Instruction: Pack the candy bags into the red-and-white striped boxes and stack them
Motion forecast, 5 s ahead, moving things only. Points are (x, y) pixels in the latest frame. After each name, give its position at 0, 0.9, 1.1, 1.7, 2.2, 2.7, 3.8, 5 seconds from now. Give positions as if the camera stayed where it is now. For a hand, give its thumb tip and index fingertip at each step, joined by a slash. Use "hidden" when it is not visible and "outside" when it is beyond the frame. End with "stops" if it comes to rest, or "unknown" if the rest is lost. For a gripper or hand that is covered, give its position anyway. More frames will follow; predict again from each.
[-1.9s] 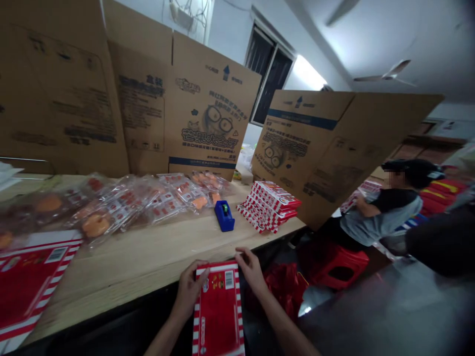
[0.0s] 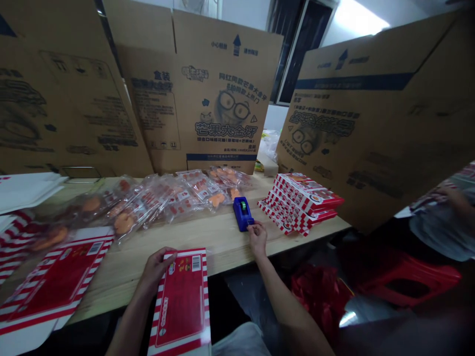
red-and-white striped box: (181, 302) (174, 309) (173, 307) (170, 309) (174, 301) (166, 286) (165, 276) (151, 271)
clear candy bag: (137, 213) (137, 213) (137, 213) (137, 213) (137, 213) (137, 213) (141, 212) (211, 229)
left hand: (179, 254)/(177, 253) (191, 252)/(190, 251) (192, 254)/(191, 254) (191, 253)/(191, 252) (189, 252)/(190, 251) (142, 250)/(137, 248) (172, 305)/(177, 251) (165, 290)/(160, 248)
right hand: (250, 226)/(249, 229) (207, 247)/(212, 249) (197, 256)/(205, 254) (193, 259)/(195, 251) (198, 253)/(193, 258) (190, 238)/(182, 247) (124, 214)/(121, 214) (216, 228)/(209, 229)

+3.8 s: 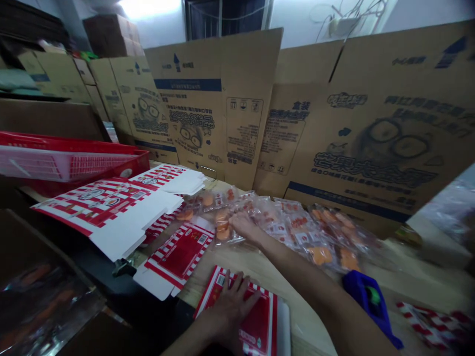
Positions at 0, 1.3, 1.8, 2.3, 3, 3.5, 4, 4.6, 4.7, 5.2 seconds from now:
red-and-white striped box: (243, 314) (235, 299) (233, 302) (233, 302) (234, 302) (234, 303) (241, 290) outside outside outside
clear candy bag: (236, 223) (312, 298) (305, 316) (302, 321) (298, 310) (284, 307) hidden hidden hidden hidden
left hand: outside/(260, 292) (242, 335)/(247, 277) (246, 340)/(246, 280) (246, 340)/(246, 278) (246, 342)/(248, 280) (246, 342)/(248, 280) (261, 326)/(245, 267) (271, 339)/(259, 295) (272, 347)/(262, 306) (269, 323)/(260, 332)
right hand: (231, 224)/(228, 223) (332, 315)/(317, 306) (295, 336)/(290, 338) (277, 280)/(269, 279) (281, 277)/(278, 275) (305, 317)/(299, 298) (291, 323)/(301, 322) (309, 340)/(304, 317) (304, 342)/(299, 317) (303, 339)/(306, 351)

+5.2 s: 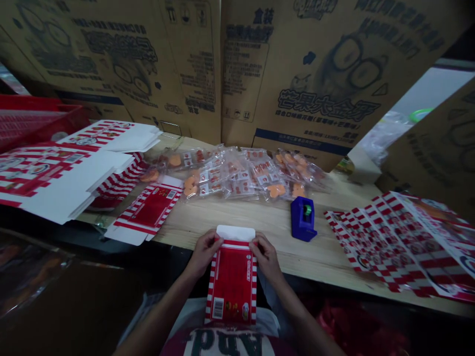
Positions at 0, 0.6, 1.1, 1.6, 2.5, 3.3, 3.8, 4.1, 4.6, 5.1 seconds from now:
red-and-white striped box: (233, 279) (231, 283) (232, 280) (233, 282) (239, 284) (236, 283) (238, 285) (242, 285) (242, 288) (245, 291)
left hand: (224, 241)/(219, 247) (222, 244)/(222, 245) (223, 239)/(221, 241) (225, 242)/(225, 246) (240, 245)/(238, 248) (238, 243)/(239, 243) (241, 244)/(239, 247) (248, 246)/(245, 249) (250, 247)/(247, 250) (251, 253)/(250, 254)
right hand: (250, 244)/(252, 250) (247, 241)/(246, 248) (244, 238)/(246, 241) (248, 245)/(248, 244) (261, 252)/(256, 251) unknown

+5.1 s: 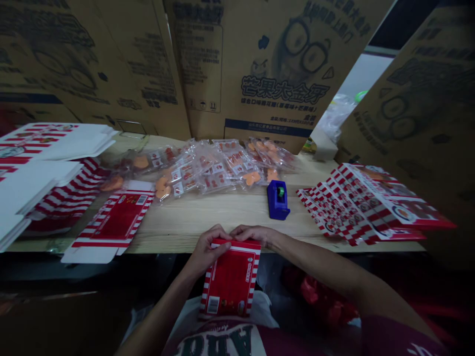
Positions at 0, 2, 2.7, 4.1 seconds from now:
red-and-white striped box: (231, 278) hidden (404, 186) (404, 186)
red-and-white striped box: (115, 220) (110, 229) (205, 232) (219, 260)
left hand: (230, 242)/(230, 243) (122, 247)/(94, 214) (189, 225)/(189, 226) (206, 224)/(207, 223)
right hand: (235, 239)/(235, 241) (235, 212)/(233, 202) (216, 222)/(216, 219) (233, 224)/(233, 223)

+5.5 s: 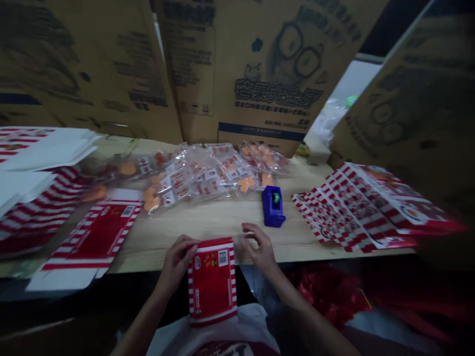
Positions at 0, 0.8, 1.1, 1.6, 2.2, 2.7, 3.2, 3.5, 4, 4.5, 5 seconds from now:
red-and-white striped box: (212, 281) (194, 267) (193, 275) (191, 285) (192, 285) (184, 268) (192, 264) (194, 266) (188, 236) (190, 235) (187, 239)
clear candy bag: (166, 190) (166, 190) (166, 190) (166, 190) (166, 190) (166, 190) (169, 199) (190, 193) (251, 229) (239, 228) (232, 228)
left hand: (198, 247)/(202, 246) (195, 223)/(194, 219) (210, 223)/(208, 225) (219, 237)/(216, 238) (213, 244)/(214, 244) (144, 254)/(142, 246) (173, 279)/(191, 242) (180, 288)/(206, 244) (193, 259)/(197, 216) (197, 258)/(203, 219) (198, 265)/(199, 221)

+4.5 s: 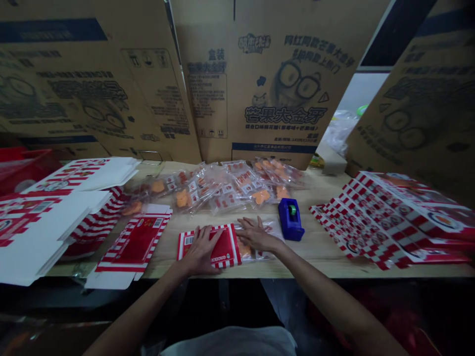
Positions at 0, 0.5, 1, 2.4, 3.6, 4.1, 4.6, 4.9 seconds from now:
red-and-white striped box: (210, 246) (208, 250) (204, 242) (230, 300) (230, 304) (238, 303) stops
left hand: (217, 270)/(222, 230) (218, 277)/(218, 233) (221, 256)/(205, 223) (216, 260)/(213, 252) (219, 266)/(219, 267) (227, 264)/(224, 262) (228, 261)/(222, 258) (232, 260)/(225, 260)
right hand: (242, 237)/(233, 235) (260, 231)/(262, 223) (237, 240)/(245, 234) (241, 258)/(240, 253) (243, 264)/(241, 264) (297, 230)/(297, 226) (300, 229)/(296, 231) (299, 240)/(297, 244)

